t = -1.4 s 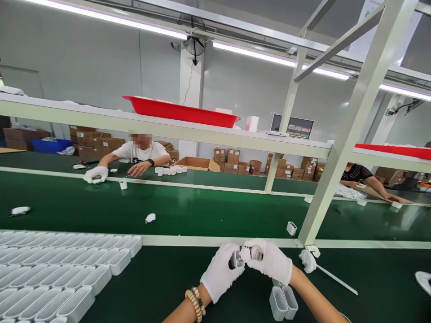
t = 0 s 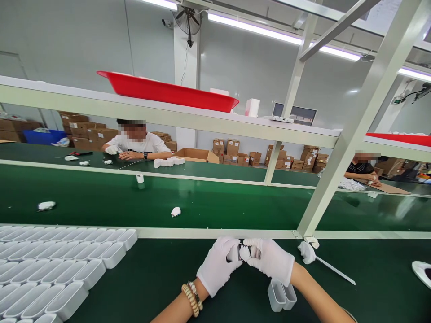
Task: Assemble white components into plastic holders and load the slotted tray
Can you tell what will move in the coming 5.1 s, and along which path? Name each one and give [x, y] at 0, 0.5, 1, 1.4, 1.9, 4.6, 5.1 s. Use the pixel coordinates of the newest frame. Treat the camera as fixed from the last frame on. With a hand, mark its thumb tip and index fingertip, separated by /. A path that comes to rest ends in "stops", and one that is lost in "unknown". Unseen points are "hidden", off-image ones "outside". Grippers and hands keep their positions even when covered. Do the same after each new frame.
white plastic holder: [235, 253] [238, 255] [238, 256] [249, 263] [258, 267] [290, 214] [290, 214]
white component with circuit board: [244, 253] [245, 255] [243, 255] [245, 264] [246, 265] hidden hidden
white component with circuit board: [176, 212] [176, 212] [176, 212] [176, 212] [176, 212] hidden [251, 232]
left hand: [238, 260]/[240, 246] [238, 262]/[240, 247] [239, 265]/[241, 250] [242, 278]/[247, 257] [247, 281]/[249, 260] [236, 278]/[235, 256] [239, 282]/[238, 258]
right hand: [251, 262]/[242, 256] [250, 263]/[253, 260] [248, 270]/[243, 257] [246, 274]/[231, 251] [239, 280]/[232, 258] unknown

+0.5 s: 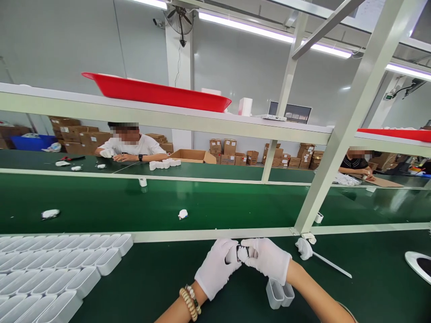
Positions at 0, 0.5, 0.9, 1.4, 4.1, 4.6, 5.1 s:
white plastic holder: [234, 255] [234, 256] [243, 263] [251, 267] [282, 212] stops
white component with circuit board: [242, 254] [241, 255] [243, 264] [244, 264] hidden hidden hidden
white component with circuit board: [182, 214] [182, 214] [182, 214] [182, 214] hidden [248, 231] [239, 236]
left hand: [236, 262]/[238, 247] [237, 265]/[239, 250] [240, 277]/[245, 256] [245, 280]/[247, 259] [235, 278]/[234, 255] [238, 282]/[236, 258] [237, 280]/[236, 257]
right hand: [248, 262]/[251, 259] [246, 269]/[241, 257] [243, 273]/[228, 251] [237, 279]/[229, 258] unknown

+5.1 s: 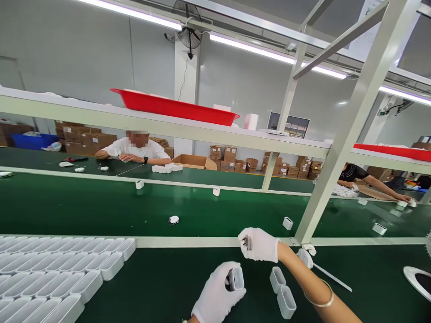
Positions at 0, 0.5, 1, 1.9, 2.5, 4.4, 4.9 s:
white plastic holder: [236, 279] [232, 274] [231, 274] [230, 274] [231, 274] [243, 293] [242, 293]
white component with circuit board: [246, 243] [244, 268] [242, 269] [240, 270] [239, 272] [245, 296] [244, 294]
left hand: [239, 289]/[238, 266] [238, 279]/[236, 264] [237, 278]/[236, 261] [236, 281]/[237, 263] [237, 280]/[235, 265] [252, 308]/[246, 278] [245, 307]/[246, 280]
right hand: [248, 252]/[243, 248] [245, 281]/[238, 262] [237, 282]/[237, 267] [242, 282]/[241, 278] [235, 294]/[237, 277] unknown

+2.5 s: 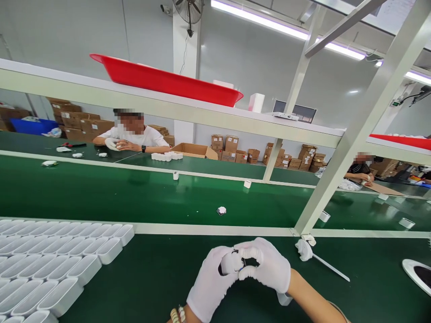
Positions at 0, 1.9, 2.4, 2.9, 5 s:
white plastic holder: [230, 263] [241, 282] [241, 281] [240, 277] [234, 296]
white component with circuit board: [238, 262] [242, 285] [241, 282] [241, 277] [234, 297]
white component with circuit board: [222, 211] [222, 211] [222, 211] [260, 214] hidden
left hand: [236, 268]/[234, 254] [250, 297]/[245, 267] [243, 295]/[245, 269] [237, 292]/[243, 262] [247, 295]/[254, 297]

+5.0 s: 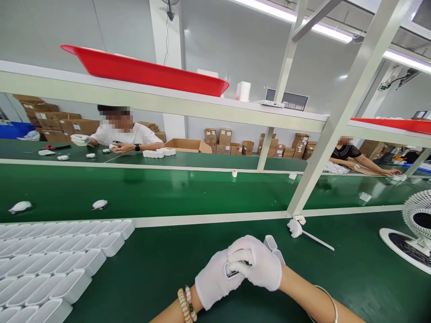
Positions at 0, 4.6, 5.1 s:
left hand: [244, 267]/[250, 268] [241, 286]/[233, 286] [244, 284]/[241, 287]
right hand: [236, 259]/[229, 259] [240, 271]/[227, 258] [238, 268]/[229, 257]

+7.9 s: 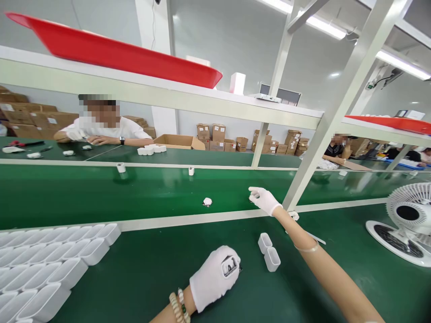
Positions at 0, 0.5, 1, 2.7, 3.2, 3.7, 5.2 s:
white plastic holder: [229, 266] [215, 252] [228, 257] hidden [269, 196] stops
white component with circuit board: [230, 266] [219, 252] [226, 257] hidden [270, 194] stops
white component with circuit board: [254, 196] [245, 206] [237, 248] [239, 249] [239, 249] [239, 249] hidden
white component with circuit board: [207, 202] [207, 202] [207, 202] hidden [266, 201] [269, 190] [248, 240]
white plastic holder: [265, 243] [265, 243] [265, 243] [265, 243] [265, 243] [247, 227] hidden
left hand: [239, 273]/[237, 266] [231, 254]/[230, 251] [224, 253]/[228, 245] unknown
right hand: [244, 199]/[245, 195] [235, 209]/[237, 207] [232, 247]/[233, 244] unknown

